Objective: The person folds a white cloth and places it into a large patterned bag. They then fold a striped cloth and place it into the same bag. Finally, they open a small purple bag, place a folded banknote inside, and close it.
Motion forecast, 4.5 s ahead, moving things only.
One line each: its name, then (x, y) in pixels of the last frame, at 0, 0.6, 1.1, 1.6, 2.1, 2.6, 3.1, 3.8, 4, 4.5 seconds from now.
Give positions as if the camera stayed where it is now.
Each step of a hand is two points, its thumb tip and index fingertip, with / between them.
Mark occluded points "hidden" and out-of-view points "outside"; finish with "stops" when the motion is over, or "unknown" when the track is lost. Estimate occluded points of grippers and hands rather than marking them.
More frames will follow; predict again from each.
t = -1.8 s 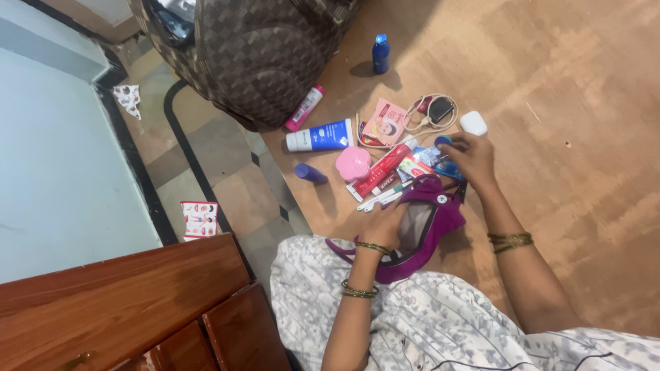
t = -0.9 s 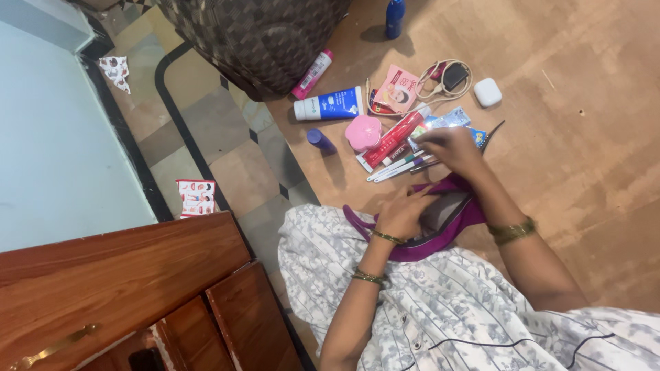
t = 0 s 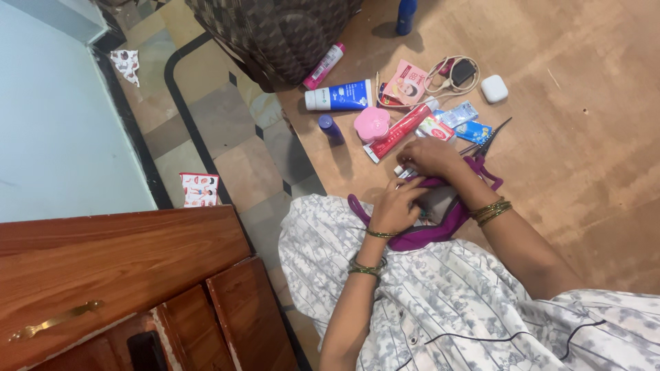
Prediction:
small purple bag: (437, 211) (430, 209) (403, 187) (404, 182) (403, 185) (400, 186) (382, 181) (382, 179) (381, 178) (393, 178)
small dark red tube with white cap: (403, 168) (434, 183) hidden hidden hidden hidden hidden hidden hidden hidden
black tail comb: (490, 139) (490, 139) (482, 140) (496, 123) (417, 187) hidden hidden hidden hidden hidden
small red and white soap box: (436, 129) (436, 129) (436, 129) (436, 129) (436, 129) (436, 129) (436, 129) (423, 134) (430, 141) (454, 144)
thin dark pencil: hidden hidden (459, 153) (459, 153) (459, 153) (459, 153) (437, 171) (453, 180) (462, 185) (462, 185)
left hand: (415, 206)/(427, 189) (406, 198)/(413, 176) (372, 187)/(375, 168) (375, 189)/(378, 167) (378, 192)/(380, 171) (371, 191)/(370, 170) (359, 192)/(351, 169) (356, 190)/(349, 166) (355, 189)/(349, 165) (364, 188)/(366, 165)
right hand: (408, 164)/(406, 161) (439, 183)/(434, 173) (484, 125)/(484, 121) (496, 134)/(498, 131) (435, 183)/(428, 172) (455, 135)/(446, 129) (451, 164)/(449, 161) (422, 156)/(416, 146) (435, 160)/(428, 155) (400, 123)/(395, 97)

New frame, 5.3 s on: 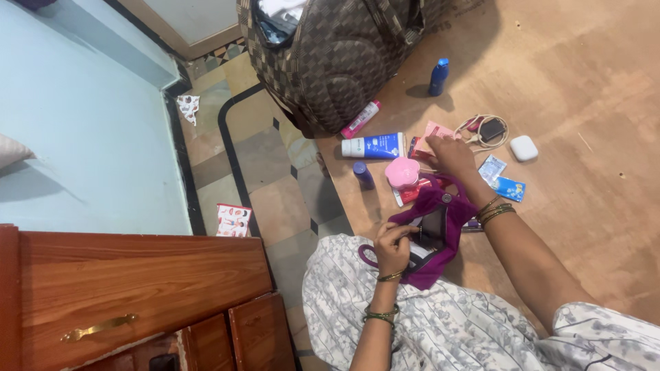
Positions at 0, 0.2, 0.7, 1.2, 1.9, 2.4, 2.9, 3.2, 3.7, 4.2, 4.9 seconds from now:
small purple bag: (433, 231) (434, 232) (431, 240) (437, 228) (435, 226) (437, 225) (434, 228) (435, 228) (436, 227) (435, 212) (427, 210)
pink packet with face picture: (436, 136) (441, 142) (429, 227) (431, 232) (434, 242) stops
small red-pink cosmetic item: (474, 125) (474, 125) (474, 125) (474, 125) (474, 125) (473, 123) (453, 185) hidden hidden hidden hidden
left hand: (402, 236)/(414, 227) (404, 235)/(414, 223) (405, 237)/(403, 213) (412, 242)/(418, 225) (419, 225)/(415, 211) (419, 225)/(416, 209) (415, 225)/(412, 209) (414, 226)/(410, 209) (415, 229)/(413, 219) (396, 227)/(383, 206) (402, 226)/(394, 212)
right hand: (432, 155)/(430, 140) (448, 148)/(441, 142) (442, 220)/(442, 202) (431, 242)/(435, 237) (464, 137)/(459, 136) (469, 137)/(467, 136) (467, 186)/(459, 174) (451, 183)/(444, 176) (456, 187)/(456, 182) (481, 166)/(481, 156) (438, 208)/(435, 201)

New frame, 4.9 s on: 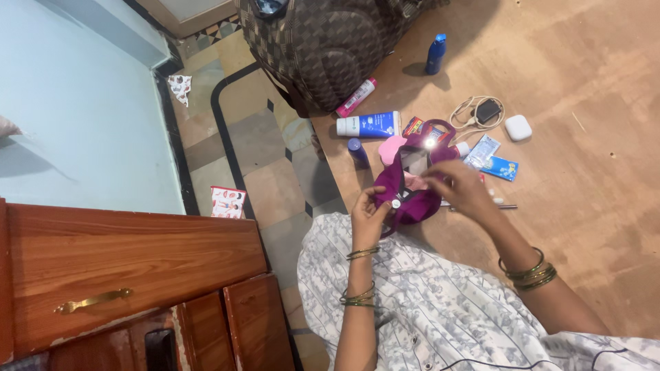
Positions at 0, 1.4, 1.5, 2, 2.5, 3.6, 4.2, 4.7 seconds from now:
small purple bag: (415, 185) (401, 185) (404, 185) (399, 191) (400, 198) (394, 191) (408, 212) (418, 208)
left hand: (389, 202)/(382, 189) (388, 216)/(379, 198) (391, 217)/(382, 197) (391, 198)/(385, 188) (392, 198)/(385, 191) (381, 200)/(380, 174) (381, 189)/(381, 175) (398, 187)/(395, 179)
right hand: (425, 183)/(422, 176) (432, 151)/(436, 138) (428, 154)/(429, 149) (423, 180)/(412, 170) (423, 194)/(405, 180) (405, 218)/(382, 198) (410, 195)/(404, 186) (397, 128)/(395, 119)

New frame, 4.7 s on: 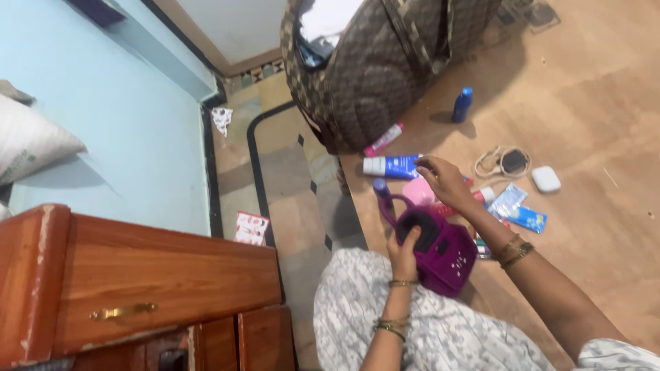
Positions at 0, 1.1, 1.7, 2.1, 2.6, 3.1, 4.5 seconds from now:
small purple bag: (437, 250) (435, 238) (449, 249) (442, 243) (420, 239) (415, 237) (425, 247)
flat pack with blue beaded edge: hidden hidden (412, 126) (430, 163) (423, 236) (434, 232) hidden
left hand: (417, 229)/(415, 220) (420, 221)/(423, 213) (417, 229)/(413, 218) (409, 228)/(406, 218) (402, 226)/(401, 222) (402, 227)/(398, 222) (415, 231)/(406, 233)
right hand: (418, 171)/(416, 162) (397, 99)/(418, 84) (420, 127)/(422, 123) (454, 169)/(449, 163) (440, 226)/(429, 217) (445, 224)/(438, 219) (440, 236)/(429, 231)

